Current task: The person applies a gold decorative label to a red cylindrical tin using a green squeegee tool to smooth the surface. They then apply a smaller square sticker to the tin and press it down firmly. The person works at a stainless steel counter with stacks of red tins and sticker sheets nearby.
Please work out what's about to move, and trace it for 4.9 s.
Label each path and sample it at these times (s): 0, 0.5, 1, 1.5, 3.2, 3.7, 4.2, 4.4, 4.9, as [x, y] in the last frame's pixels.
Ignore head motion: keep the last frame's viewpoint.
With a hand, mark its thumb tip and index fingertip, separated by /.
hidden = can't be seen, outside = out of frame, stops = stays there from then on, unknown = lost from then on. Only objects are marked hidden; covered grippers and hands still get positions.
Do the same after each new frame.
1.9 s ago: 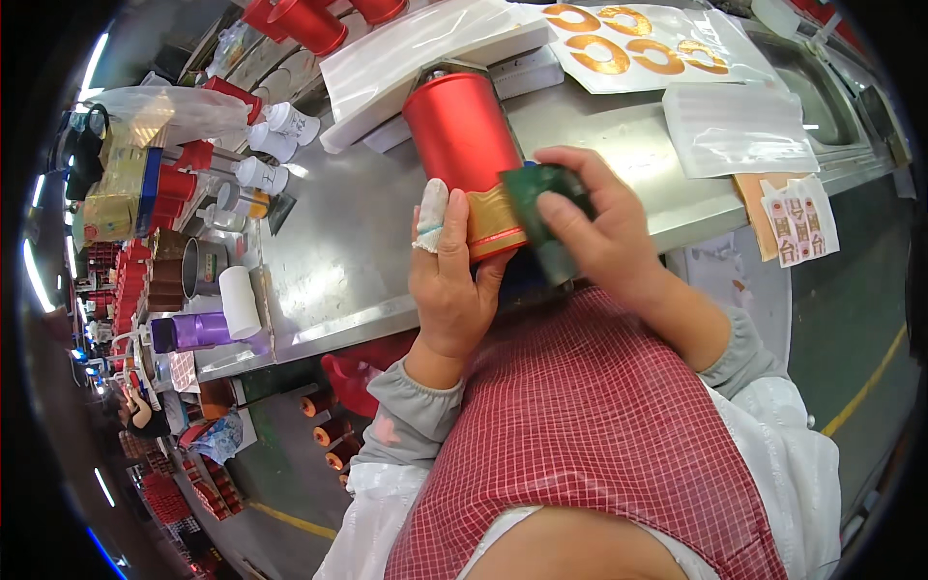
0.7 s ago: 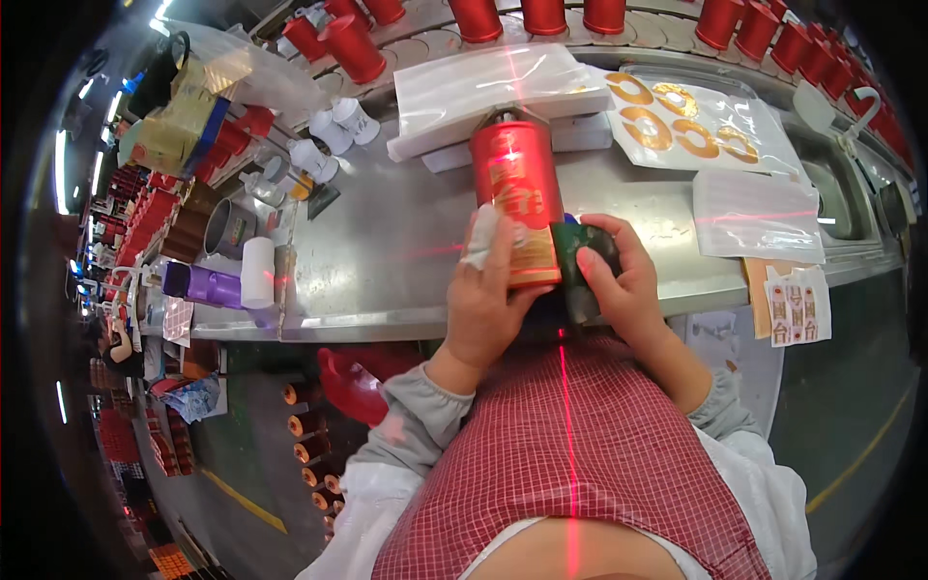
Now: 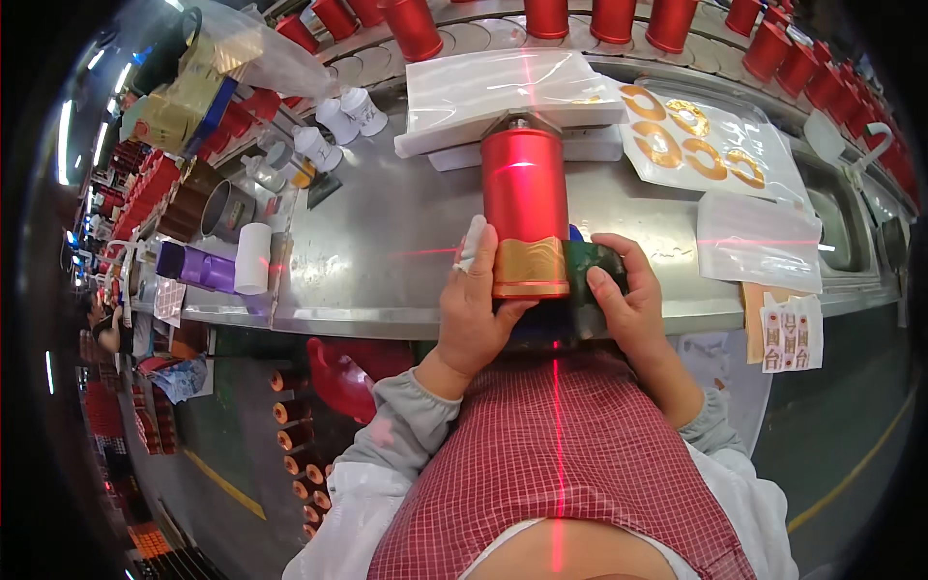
red cylindrical tin with gold band: [526, 212] [550, 239] [550, 239] [550, 239] [504, 242] [505, 241] [565, 222] stops
white backing sheet: [780, 170] [780, 170] [780, 170] [780, 170] [800, 177] [804, 170] [826, 163] [834, 140] [853, 175]
small square gold sticker: hidden hidden hidden hidden [810, 221] [825, 193] [837, 165] [841, 153] [822, 204]
left hand: [536, 299]/[491, 231] [389, 149]/[414, 168] [421, 170]/[443, 170] [445, 224]/[470, 228] [425, 251]/[454, 243] [428, 250]/[449, 244] [394, 249]/[398, 234] [523, 249]/[541, 230] [749, 237]/[745, 245]
right hand: [594, 273]/[597, 240] [647, 112]/[615, 95] [486, 132]/[468, 133] [810, 174]/[801, 165] [804, 240]/[812, 208] [817, 229]/[817, 225] [838, 186]/[839, 184] [848, 151]/[849, 151] [840, 190]/[841, 187]

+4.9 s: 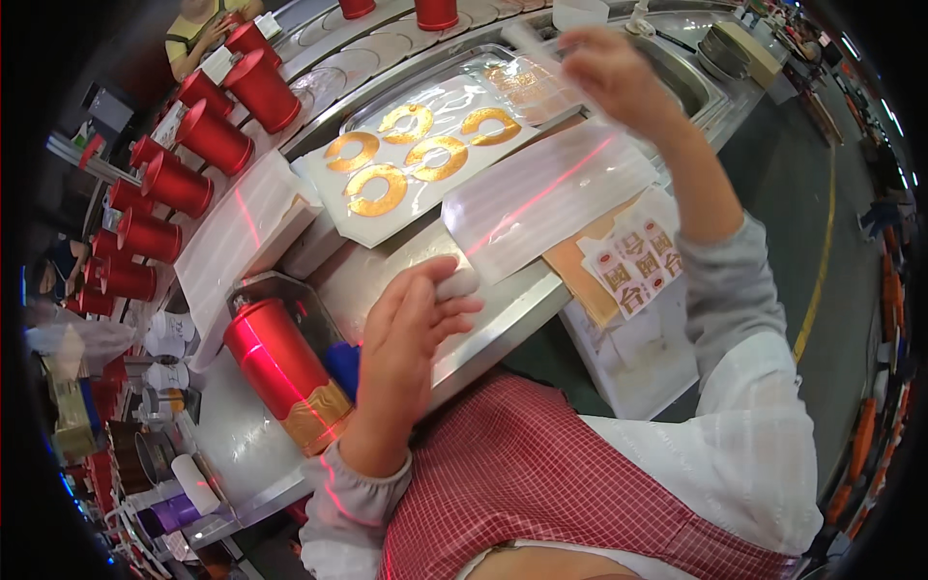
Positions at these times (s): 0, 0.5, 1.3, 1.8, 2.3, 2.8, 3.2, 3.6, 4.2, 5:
white backing sheet: [548, 61] [520, 179] [527, 196] [531, 192] [529, 192] [548, 194] [538, 192] [529, 188] [510, 156] [590, 198]
small square gold sticker: [574, 102] [553, 223] [549, 260] [550, 259] [549, 258] [554, 262] [552, 261] [550, 257] [561, 229] [587, 292]
left hand: [415, 281]/[447, 265] [492, 185]/[494, 170] [496, 225]/[491, 198] [498, 229]/[493, 202] [498, 230]/[493, 202] [503, 235]/[500, 210] [503, 233]/[503, 210] [499, 224]/[499, 201] [496, 195]/[482, 160] [540, 226]/[543, 189]
right hand: [578, 75]/[577, 70] [570, 230]/[555, 215] [506, 76]/[507, 80] [510, 100]/[516, 102] [508, 112]/[498, 112] [517, 70]/[527, 71] [517, 72]/[525, 61] [507, 59]/[500, 55] [580, 256]/[569, 215] [666, 226]/[610, 218]

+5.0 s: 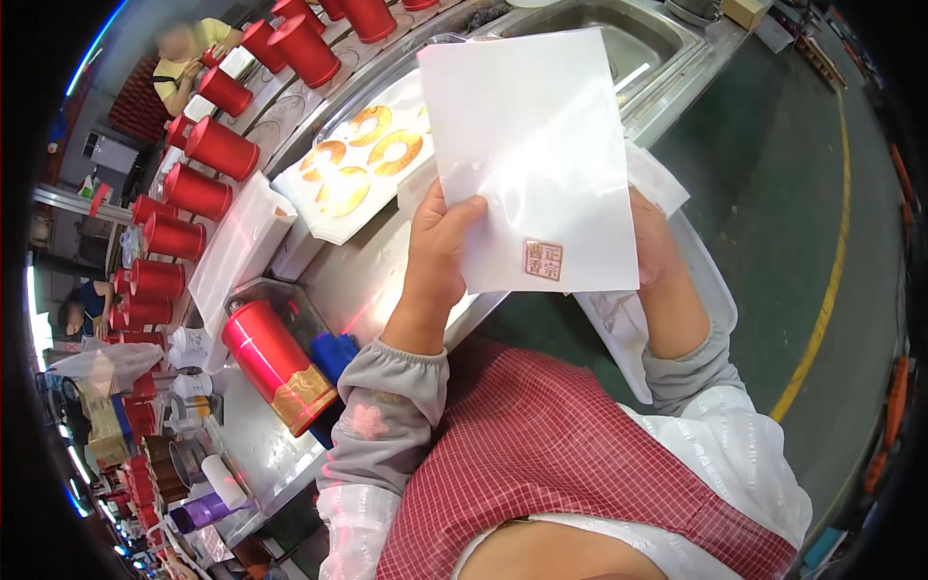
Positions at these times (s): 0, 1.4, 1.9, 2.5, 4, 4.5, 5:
green squeegee: hidden hidden [695, 289] [606, 290] hidden hidden hidden
white backing sheet: [532, 162] [585, 184] [702, 257] hidden hidden hidden hidden
small square gold sticker: [542, 260] [552, 257] [515, 230] [555, 271] [476, 265] [461, 268] hidden
left hand: [479, 199]/[482, 163] [531, 275]/[541, 268] [497, 225]/[509, 220] [527, 249]/[535, 239] [466, 269]/[459, 264] [452, 276]/[445, 272] [441, 291]/[436, 285]
right hand: [618, 177]/[563, 180] [643, 200]/[633, 175] [722, 268]/[707, 265] [607, 250]/[557, 260] [486, 274]/[491, 263] [473, 267]/[481, 260] [535, 97]/[544, 97]

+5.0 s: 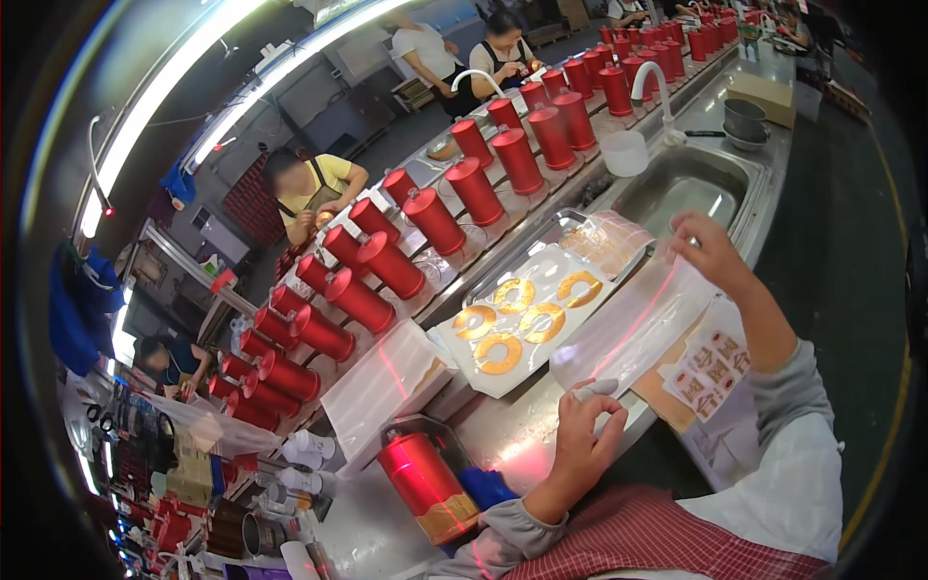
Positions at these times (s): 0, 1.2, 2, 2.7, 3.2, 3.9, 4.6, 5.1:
left hand: [621, 417]/[616, 413] [472, 546]/[395, 516] [415, 522]/[394, 483] [404, 479]/[391, 457] [382, 491]/[388, 458] [405, 487]/[389, 453] [411, 484]/[393, 458] [404, 485]/[393, 460]
right hand: [673, 248]/[679, 247] [670, 188]/[674, 184] [419, 467]/[421, 455] [427, 465]/[437, 445] [428, 469]/[434, 453] [430, 475]/[434, 448] [430, 477]/[442, 447] [433, 481]/[443, 450]

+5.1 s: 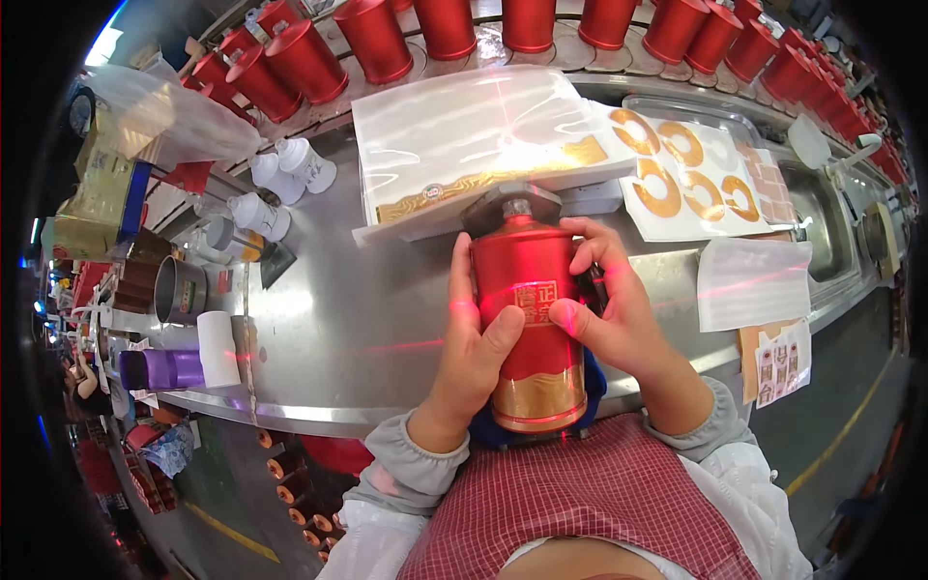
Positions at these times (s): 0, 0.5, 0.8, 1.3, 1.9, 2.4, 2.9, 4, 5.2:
green squeegee: [592, 289] [594, 282] [588, 284] [587, 286] [586, 286] [584, 286] [585, 284] [574, 278] [571, 270]
small square gold sticker: [535, 303] [537, 302] [534, 299] [530, 299] [530, 302] [530, 299] [531, 297] [518, 289] [519, 282]
left hand: [516, 305]/[469, 238] [493, 303]/[469, 239] [519, 303]/[469, 237] [519, 304]/[467, 238] [521, 305]/[465, 239] [521, 306]/[468, 237] [517, 301]/[471, 239] [512, 299]/[468, 234] [508, 296]/[468, 230]
right hand: [549, 314]/[575, 272] [558, 296]/[577, 267] [551, 302]/[575, 265] [544, 306]/[576, 264] [545, 308]/[576, 265] [542, 305]/[575, 263] [544, 299]/[575, 260] [531, 290]/[560, 261] [532, 280]/[561, 252]

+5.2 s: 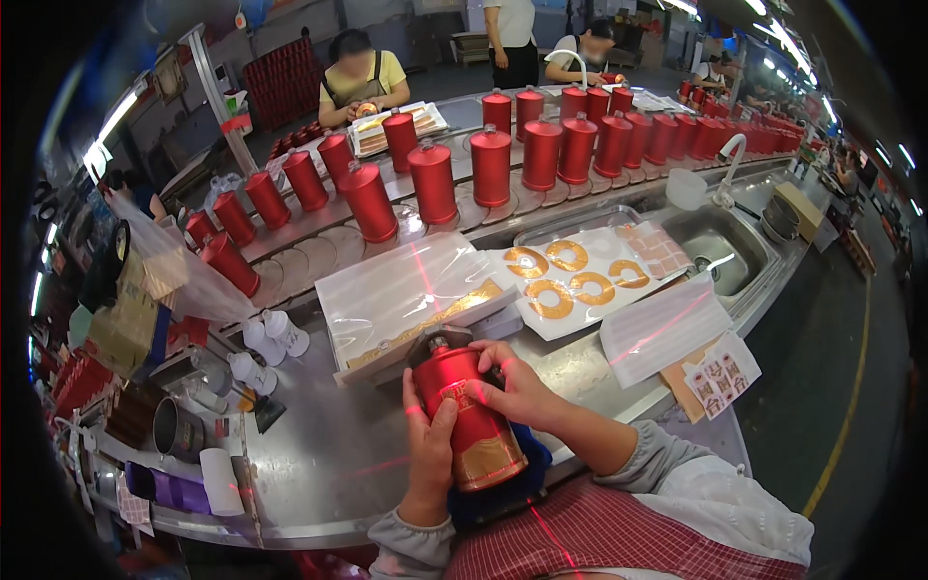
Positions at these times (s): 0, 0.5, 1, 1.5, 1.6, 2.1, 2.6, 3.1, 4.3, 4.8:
green squeegee: [493, 378] [501, 380] [509, 368] [452, 402] [454, 386] [410, 370] [460, 369] [471, 345] hidden hidden
left hand: [448, 402]/[415, 369] [449, 402]/[419, 371] [456, 400]/[418, 371] [408, 399]/[421, 372] [420, 399]/[424, 369] [418, 408]/[413, 376] [404, 385]/[421, 360] [422, 351]/[442, 346] [445, 399]/[422, 363] [434, 388]/[422, 365]
right hand: [466, 392]/[483, 369] [472, 394]/[489, 369] [480, 380]/[488, 347] [471, 413]/[459, 408] [481, 395]/[469, 387] [441, 401]/[441, 391] [473, 400]/[470, 384] [481, 359]/[470, 334] [521, 420]/[522, 366] [543, 361]/[563, 292]

